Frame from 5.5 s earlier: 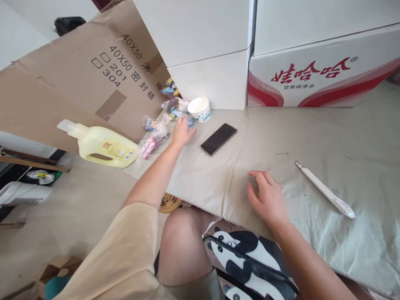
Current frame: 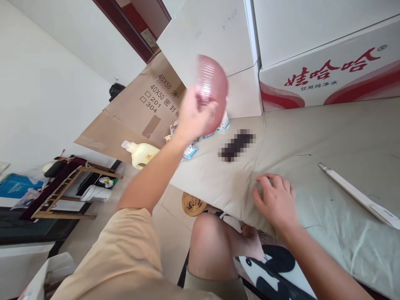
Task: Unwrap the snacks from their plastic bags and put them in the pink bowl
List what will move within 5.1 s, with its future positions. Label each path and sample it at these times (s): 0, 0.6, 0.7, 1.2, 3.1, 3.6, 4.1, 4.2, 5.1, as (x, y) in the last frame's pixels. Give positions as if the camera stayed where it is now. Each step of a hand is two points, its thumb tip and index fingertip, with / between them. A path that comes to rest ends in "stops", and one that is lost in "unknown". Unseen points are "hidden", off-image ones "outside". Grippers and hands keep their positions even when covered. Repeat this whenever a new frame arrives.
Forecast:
pink translucent bowl: (212, 92) (313, 115) (337, 120) stops
white paper bowl with blue print: (224, 123) (224, 123) (224, 123) (222, 117) (250, 116) stops
bunch of wrapped snacks: (181, 142) (181, 142) (181, 142) (181, 142) hidden (194, 136) stops

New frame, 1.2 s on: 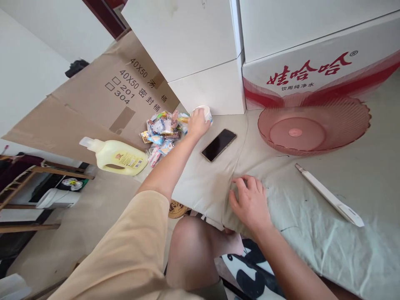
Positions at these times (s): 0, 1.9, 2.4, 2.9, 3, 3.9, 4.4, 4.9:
white paper bowl with blue print: (204, 115) (233, 116) stops
white utility knife: (330, 196) (330, 196) (330, 196) (330, 196) (330, 196) (330, 196) (330, 196) (287, 185)
yellow snack packet: hidden hidden hidden hidden hidden (210, 140) (225, 157) (229, 160)
clear plastic wrap: hidden hidden hidden hidden hidden (211, 137) (226, 155) (230, 159)
bunch of wrapped snacks: (164, 133) hidden (174, 134) stops
right hand: (235, 189)/(233, 182) (232, 191)/(233, 186) (233, 192)/(233, 187) (233, 192)/(232, 187) (233, 192)/(232, 187) (237, 191)/(235, 183) (301, 192)/(302, 183) (279, 194)/(277, 189)

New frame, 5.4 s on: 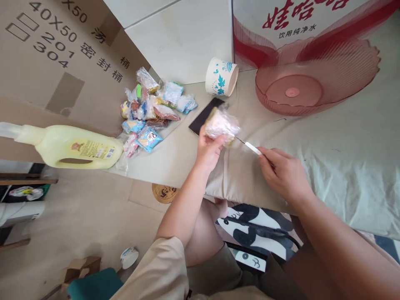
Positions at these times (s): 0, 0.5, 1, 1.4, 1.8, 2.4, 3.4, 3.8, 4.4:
white utility knife: (256, 151) (292, 142) (301, 147) stops
yellow snack packet: (222, 126) (248, 150) (249, 153) (250, 155) (248, 157) (256, 158) (263, 151) (262, 162) (261, 164)
clear plastic wrap: (223, 124) (249, 148) (246, 152) (244, 152) (244, 153) (248, 155) (261, 148) (253, 176) (260, 182)
left hand: (226, 136)/(214, 124) (243, 146)/(235, 134) (235, 138)/(232, 142) (227, 134)/(224, 137) (241, 145)/(238, 142) (226, 146)/(225, 140) (213, 140)/(213, 139) (216, 165)/(217, 167) (243, 156)/(242, 158)
right hand: (261, 156)/(254, 152) (295, 147)/(292, 137) (255, 163)/(254, 147) (271, 156)/(266, 154) (264, 161)/(250, 156) (290, 159)/(273, 159) (324, 152)/(316, 152) (314, 173)/(301, 166) (278, 171)/(267, 159)

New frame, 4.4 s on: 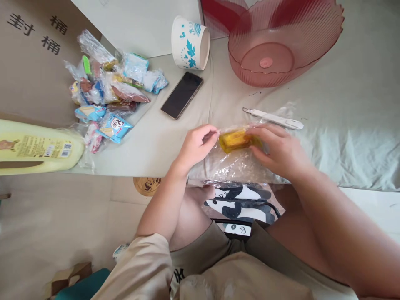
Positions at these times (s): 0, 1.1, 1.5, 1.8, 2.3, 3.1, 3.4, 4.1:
yellow snack packet: (238, 140) (299, 28) (259, 49) stops
clear plastic wrap: (238, 158) (236, 152) (227, 148) (225, 160) (231, 151) (230, 139) (232, 135) (242, 151)
left hand: (220, 134)/(220, 137) (201, 115)/(199, 120) (203, 116)/(201, 122) (205, 134)/(200, 142) (198, 122)/(195, 107) (191, 120)/(186, 110) (190, 122)/(188, 121) (189, 113)/(186, 124)
right hand: (253, 146)/(244, 135) (316, 54)/(296, 62) (263, 122)/(267, 109) (245, 136)/(256, 103) (267, 121)/(272, 106) (275, 119)/(283, 101) (282, 120)/(282, 119) (303, 116)/(271, 128)

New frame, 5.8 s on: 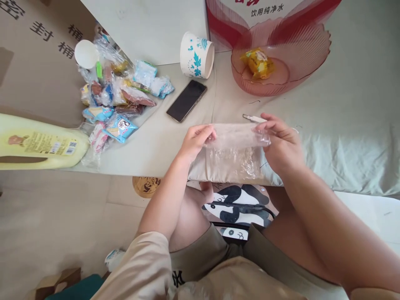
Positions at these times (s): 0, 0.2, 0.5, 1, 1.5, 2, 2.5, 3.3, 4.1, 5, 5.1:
white paper bowl with blue print: (197, 57) (197, 57) (197, 57) (197, 57) (197, 57) (197, 57) (197, 57) (217, 55) (214, 58) stops
clear plastic wrap: (236, 148) (231, 143) (235, 137) (237, 142) (244, 122) (244, 128) (237, 132) (211, 54) hidden hidden hidden
left hand: (216, 125)/(212, 138) (220, 132)/(211, 123) (223, 132)/(220, 129) (212, 125)/(210, 131) (207, 122)/(202, 122) (245, 127)/(242, 126) (238, 133)/(229, 125) (207, 62)/(207, 61) (208, 62)/(209, 58) unknown
right hand: (259, 130)/(258, 125) (248, 135)/(264, 109) (251, 132)/(257, 115) (258, 133)/(256, 136) (251, 130)/(257, 129) (247, 131)/(250, 128) (249, 136)/(252, 134) (247, 139)/(244, 139) (248, 133)/(246, 135) (231, 141)/(230, 144) (231, 141)/(229, 144)

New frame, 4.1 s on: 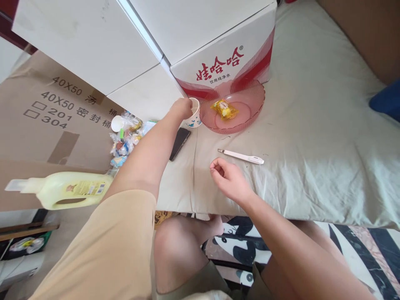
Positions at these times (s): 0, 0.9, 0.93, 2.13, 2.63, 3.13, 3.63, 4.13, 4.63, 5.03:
white utility knife: (241, 156) (241, 156) (241, 156) (241, 156) (241, 156) (228, 157) (203, 171) (214, 169) stops
light blue snack packet in clear wrap: hidden hidden hidden (171, 164) (203, 164) (193, 161) (187, 157) (205, 167) (205, 170) (208, 163)
right hand: (211, 172)/(212, 173) (202, 179)/(203, 180) (201, 179)/(203, 180) (200, 170)/(199, 168) (206, 169)/(210, 159) (232, 160)/(232, 155) (213, 169)/(213, 168) (214, 172)/(209, 160) (215, 171)/(213, 169) (227, 162)/(223, 152)

